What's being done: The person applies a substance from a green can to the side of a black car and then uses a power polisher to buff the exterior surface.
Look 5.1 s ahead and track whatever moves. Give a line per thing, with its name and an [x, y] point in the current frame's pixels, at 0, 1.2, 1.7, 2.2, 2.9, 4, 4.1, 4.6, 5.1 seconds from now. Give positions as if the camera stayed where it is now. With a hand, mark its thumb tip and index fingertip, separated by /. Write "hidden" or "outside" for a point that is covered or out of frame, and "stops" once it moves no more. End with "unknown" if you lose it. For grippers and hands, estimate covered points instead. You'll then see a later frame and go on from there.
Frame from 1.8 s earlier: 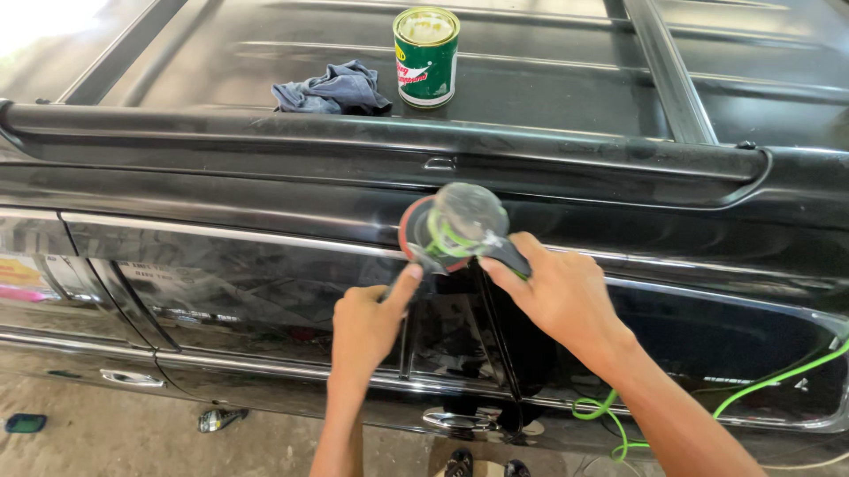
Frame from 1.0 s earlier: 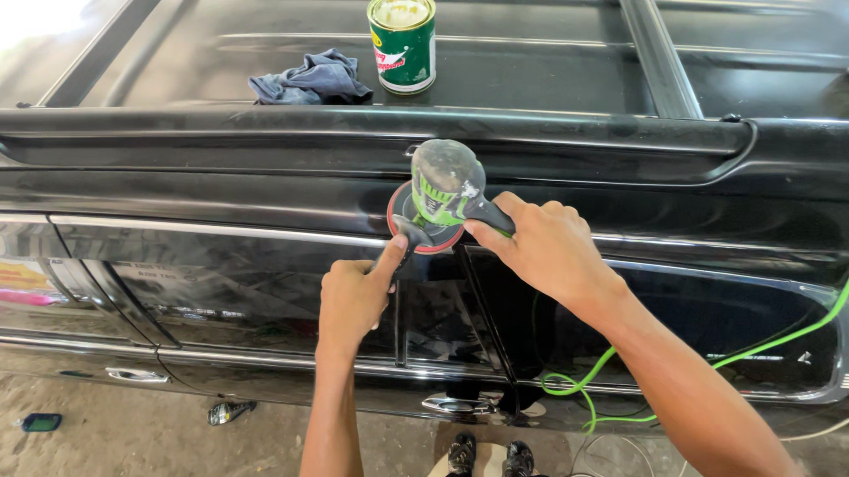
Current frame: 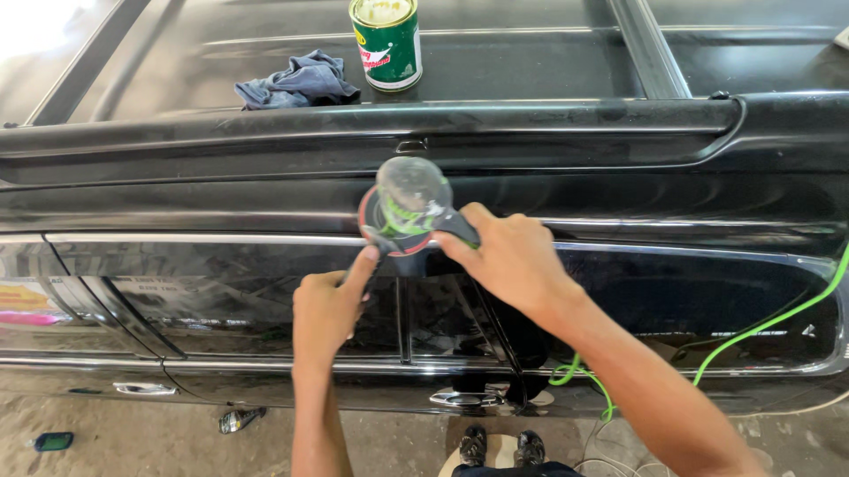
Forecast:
green and gray power polisher: [407, 205] [442, 243] [379, 255] [352, 251] [363, 271] [440, 274] [454, 275] [518, 279] [582, 283]
left hand: [371, 251]/[364, 300] [399, 279]/[375, 309] [342, 289]/[324, 315] [315, 287]/[298, 313] [327, 308]/[311, 333] [395, 306]/[374, 329] [408, 305]/[385, 330] [467, 307]/[435, 330] [526, 308]/[485, 332]
right hand: [439, 239]/[467, 227] [470, 291]/[492, 259] [406, 297]/[427, 266] [377, 294]/[400, 263] [390, 313]/[410, 278] [466, 324]/[487, 290] [477, 323]/[500, 291] [535, 327]/[554, 306] [591, 333]/[612, 308]

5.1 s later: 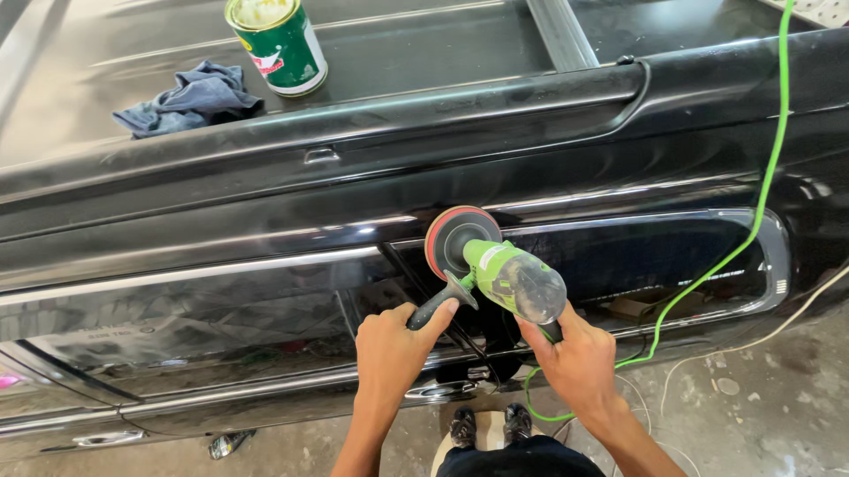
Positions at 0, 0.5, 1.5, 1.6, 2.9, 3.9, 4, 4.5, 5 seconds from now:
green and gray power polisher: [505, 272] [584, 264] [365, 269] [351, 271] [287, 261] [480, 239] [503, 239] [528, 239] [417, 252]
left hand: [452, 307]/[418, 334] [530, 289]/[485, 313] [321, 310]/[304, 344] [306, 312]/[292, 345] [255, 303]/[248, 346] [427, 273]/[400, 310] [449, 271]/[417, 305] [471, 265]/[436, 297] [371, 288]/[353, 319]
right hand: [520, 320]/[538, 292] [593, 312]/[613, 292] [394, 312]/[407, 278] [378, 313]/[391, 277] [323, 300]/[334, 258] [506, 289]/[521, 253] [526, 289]/[542, 258] [546, 288]/[562, 262] [453, 301]/[465, 260]

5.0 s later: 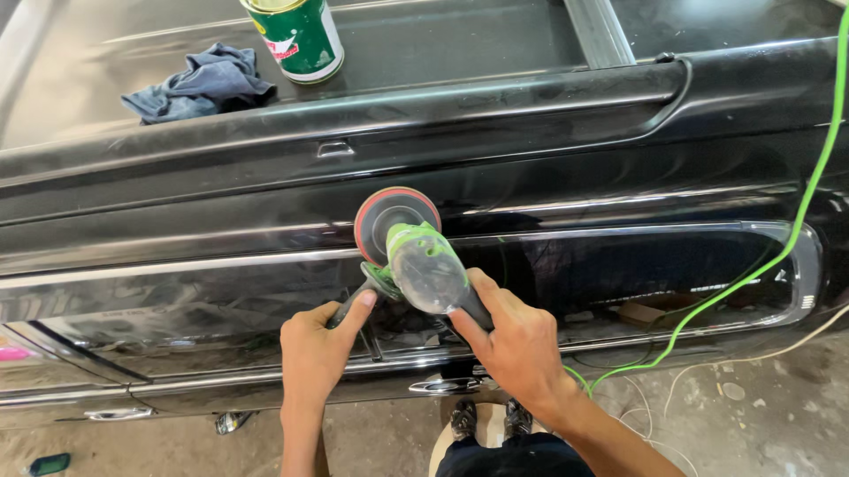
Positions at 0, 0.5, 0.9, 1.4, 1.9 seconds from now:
green and gray power polisher: [419, 258] [515, 250] [457, 248] [597, 251] [699, 249]
left hand: [370, 295]/[351, 324] [455, 280]/[423, 307] [405, 283]/[379, 317] [535, 274]/[492, 299] [635, 265]/[573, 283]
right hand: [455, 312]/[470, 269] [532, 302]/[550, 277] [488, 301]/[508, 263] [610, 302]/[629, 274] [697, 298]/[721, 280]

